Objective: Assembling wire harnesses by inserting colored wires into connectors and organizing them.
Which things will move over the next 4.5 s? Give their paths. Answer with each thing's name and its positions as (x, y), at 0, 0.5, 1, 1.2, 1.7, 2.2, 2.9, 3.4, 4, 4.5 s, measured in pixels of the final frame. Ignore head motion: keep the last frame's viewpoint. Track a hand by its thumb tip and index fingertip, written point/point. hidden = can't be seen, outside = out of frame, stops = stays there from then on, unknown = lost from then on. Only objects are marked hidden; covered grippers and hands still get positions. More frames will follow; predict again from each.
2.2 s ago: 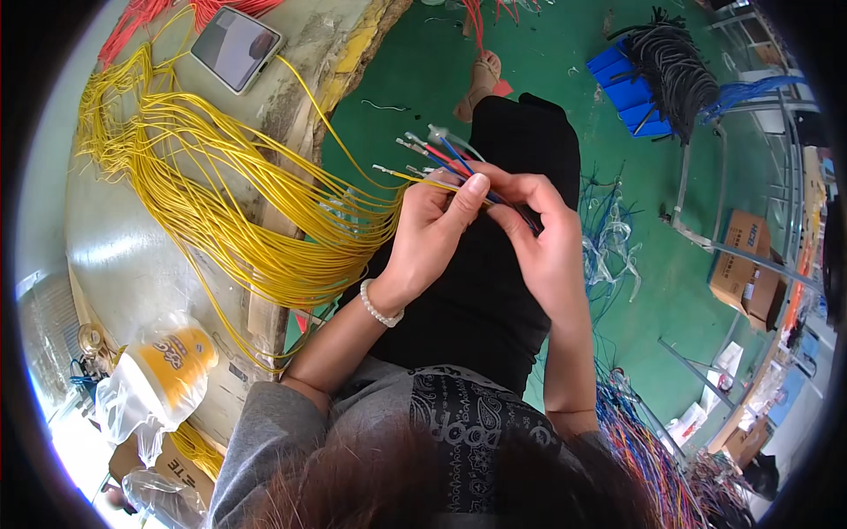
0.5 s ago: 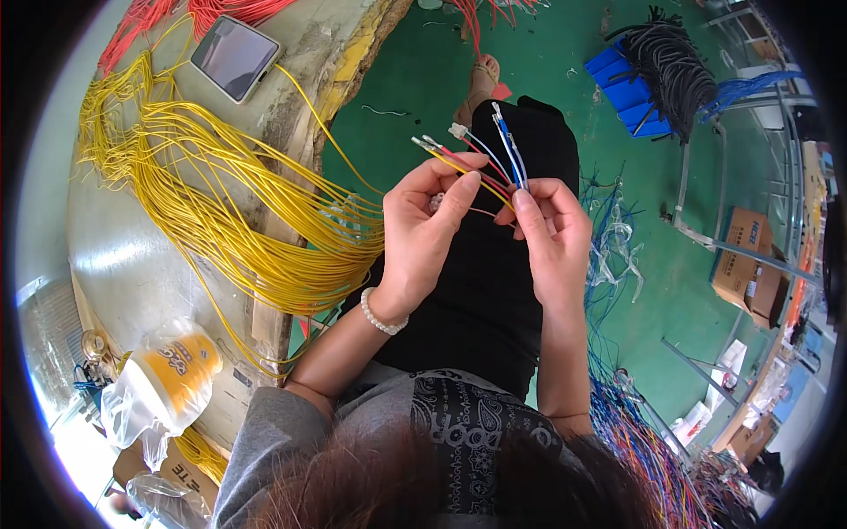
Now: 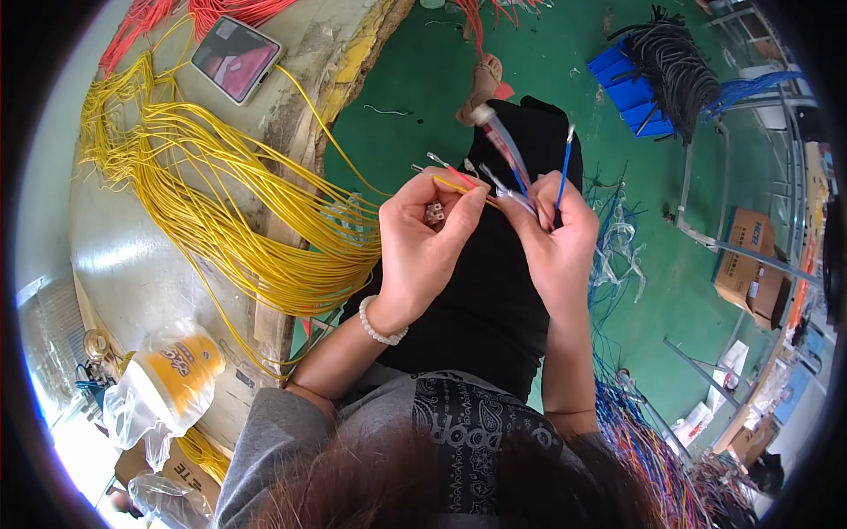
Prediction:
multicolored wire harness: (519, 192) (512, 191) (510, 194) (514, 197) (526, 200) (530, 208) (525, 210) (523, 213) (518, 211) (510, 212)
small white connector: hidden hidden hidden hidden (448, 167) (465, 176) (471, 181) (471, 183) (477, 192) (476, 199)
left hand: (479, 190)/(477, 192) (485, 198)/(480, 199) (485, 208)/(477, 207) (495, 215)/(483, 217) (453, 174)/(461, 149) (464, 183)/(466, 156) (451, 186)/(462, 161) (450, 194)/(461, 164) (463, 178)/(468, 172) (472, 189)/(470, 184)
right hand: (523, 189)/(550, 208) (489, 185)/(497, 175) (487, 188)/(492, 177) (491, 186)/(499, 179) (515, 182)/(512, 187) (508, 200)/(509, 207) (500, 198)/(503, 211) (500, 203)/(501, 218) (495, 201)/(498, 216) (481, 205)/(490, 219)

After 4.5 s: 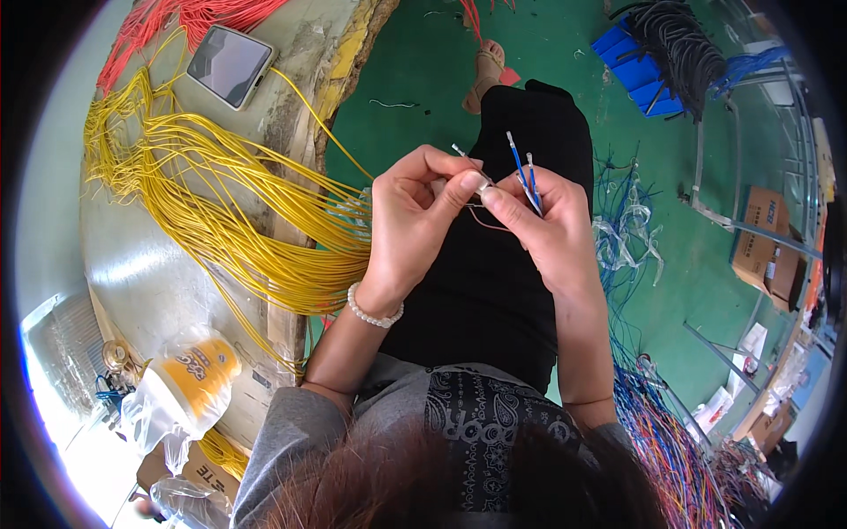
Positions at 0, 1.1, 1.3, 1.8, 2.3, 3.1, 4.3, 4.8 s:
multicolored wire harness: (519, 198) (507, 198) (514, 199) (516, 193) (515, 192) (516, 195) (505, 168) (539, 186)
small white connector: (483, 186) (459, 165) (461, 164) (465, 169) (462, 172) (466, 175) hidden hidden
left hand: (478, 177)/(476, 171) (448, 146)/(461, 140) (446, 149)/(462, 143) (450, 154)/(469, 146) (447, 154)/(466, 147) (457, 162)/(469, 157) (507, 178)/(499, 165) (488, 172)/(485, 169)
right hand: (488, 192)/(499, 207) (459, 236)/(478, 199) (482, 211)/(493, 204) (506, 191)/(509, 202) (502, 188)/(511, 207) (498, 184)/(507, 200) (497, 179)/(509, 167) (501, 192)/(510, 181)

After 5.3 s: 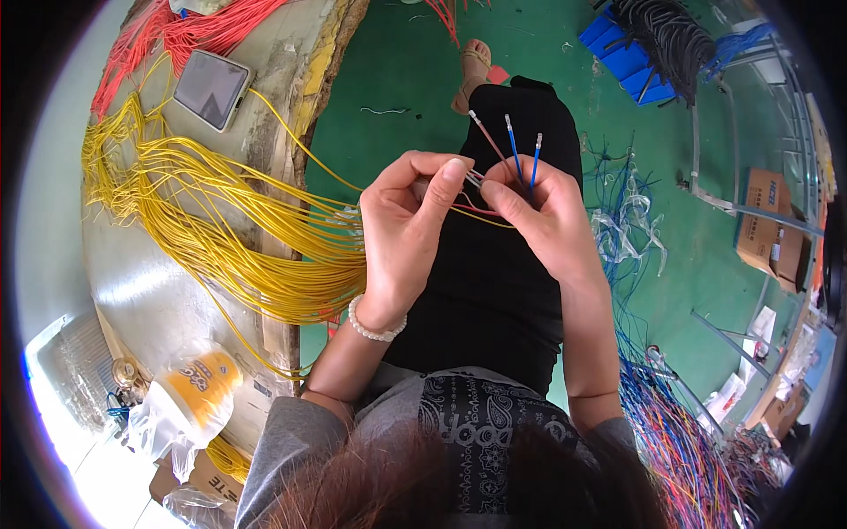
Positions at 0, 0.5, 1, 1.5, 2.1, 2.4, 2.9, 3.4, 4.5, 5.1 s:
multicolored wire harness: (511, 193) (510, 210) (515, 203) (511, 204) (508, 205) (507, 206) (507, 203) (509, 199) (500, 202) (510, 197)
small white connector: hidden hidden (440, 175) (442, 167) (451, 173) (450, 174) (450, 177) (450, 182) (452, 190) (456, 187)
left hand: (456, 167)/(465, 165) (466, 174)/(467, 169) (428, 156)/(442, 142) (443, 170)/(440, 151) (445, 167)/(448, 155) (444, 170)/(448, 158) (444, 171)/(452, 162) (444, 174)/(450, 169) (444, 182)/(452, 174) (451, 176)/(455, 171)
right hand: (487, 185)/(488, 191) (487, 196)/(487, 212) (494, 180)/(496, 184) (496, 181)/(493, 184) (484, 194)/(488, 197) (483, 195)/(489, 202) (483, 197)/(493, 199) (483, 199)/(498, 198) (475, 211)/(486, 206) (480, 207)/(491, 212)

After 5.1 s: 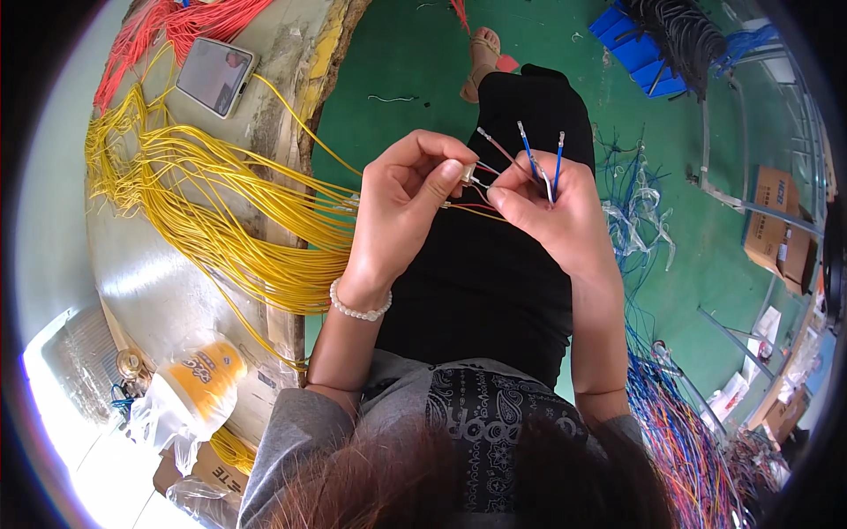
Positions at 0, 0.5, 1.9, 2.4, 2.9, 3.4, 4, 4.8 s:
multicolored wire harness: (524, 185) (523, 186) (520, 185) (524, 181) (521, 181) (519, 186) (511, 184) (485, 175)
small white connector: (468, 173) (472, 176) (472, 173) (473, 177) (470, 178) (476, 183) (440, 183) hidden
left hand: (463, 162)/(467, 157) (469, 168)/(475, 162) (465, 157)/(467, 154) (461, 156)/(458, 152) (461, 161)/(454, 155) (469, 167)/(460, 156) (431, 161)/(430, 145) unknown
right hand: (493, 195)/(504, 200) (494, 193)/(500, 199) (511, 178)/(522, 186) (506, 183)/(527, 192) (501, 187)/(525, 197) (494, 193)/(516, 200) (518, 141)/(505, 172) (500, 115)/(476, 136)

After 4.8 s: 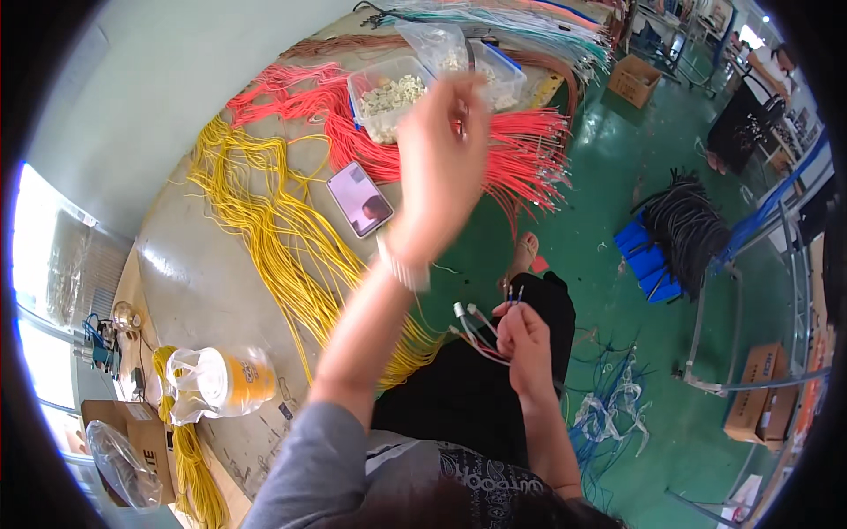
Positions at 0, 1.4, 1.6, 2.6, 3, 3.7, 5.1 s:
multicolored wire harness: (495, 339) (514, 376) (520, 390) (514, 374) (512, 374) (500, 365) (502, 365)
small white connector: hidden (469, 379) (471, 397) (485, 372) (484, 376) hidden hidden
wide cream connector: hidden (513, 303) (515, 339) (509, 344) (509, 347) (488, 334) (492, 335)
left hand: (472, 117)/(472, 99) (506, 289)/(521, 284) (505, 328)/(521, 323) (506, 338)/(512, 332) (506, 343)/(513, 336) (500, 338)/(504, 325) (488, 322)/(503, 325)
right hand: (513, 308)/(497, 316) (538, 351)/(520, 349) (534, 366)/(527, 363) (523, 367)/(527, 365) (518, 365)/(520, 363) (515, 354)/(513, 363) (508, 351)/(509, 356)

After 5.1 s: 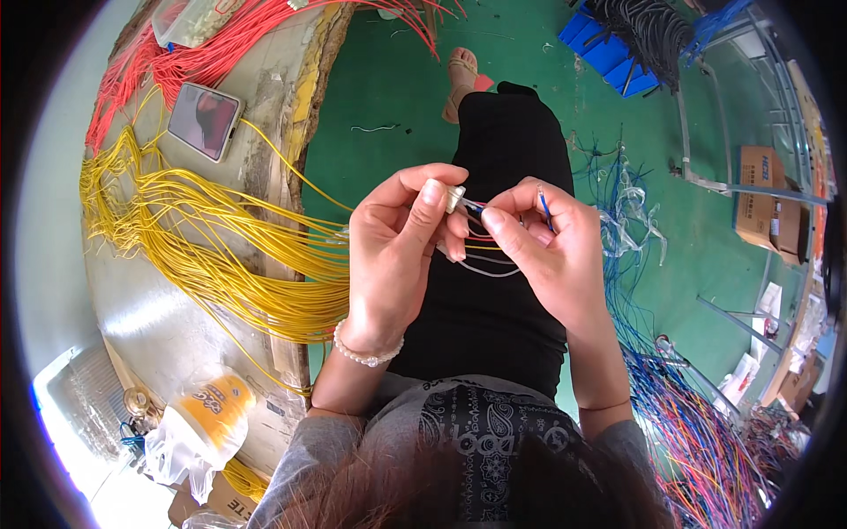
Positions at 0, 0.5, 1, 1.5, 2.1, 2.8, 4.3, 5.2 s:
multicolored wire harness: (490, 241) (494, 248) (492, 246) (490, 231) (487, 239) (488, 243) (474, 210) (472, 153)
small white connector: hidden hidden hidden (437, 242) hidden hidden (435, 242) (438, 216)
wide cream connector: (453, 198) (469, 208) (471, 203) (447, 194) (457, 202) (459, 207) (416, 180) (424, 179)
left hand: (436, 181)/(464, 175) (459, 198)/(468, 184) (465, 200)/(473, 187) (435, 179)/(451, 174) (439, 184)/(458, 179) (444, 190)/(461, 186) (418, 173)/(434, 169) (426, 172)/(439, 168)
right hand: (489, 215)/(495, 221) (491, 215)/(493, 226) (485, 211)/(490, 217) (517, 211)/(517, 203) (501, 219)/(506, 224) (499, 219)/(505, 230) (453, 153)/(444, 95) outside

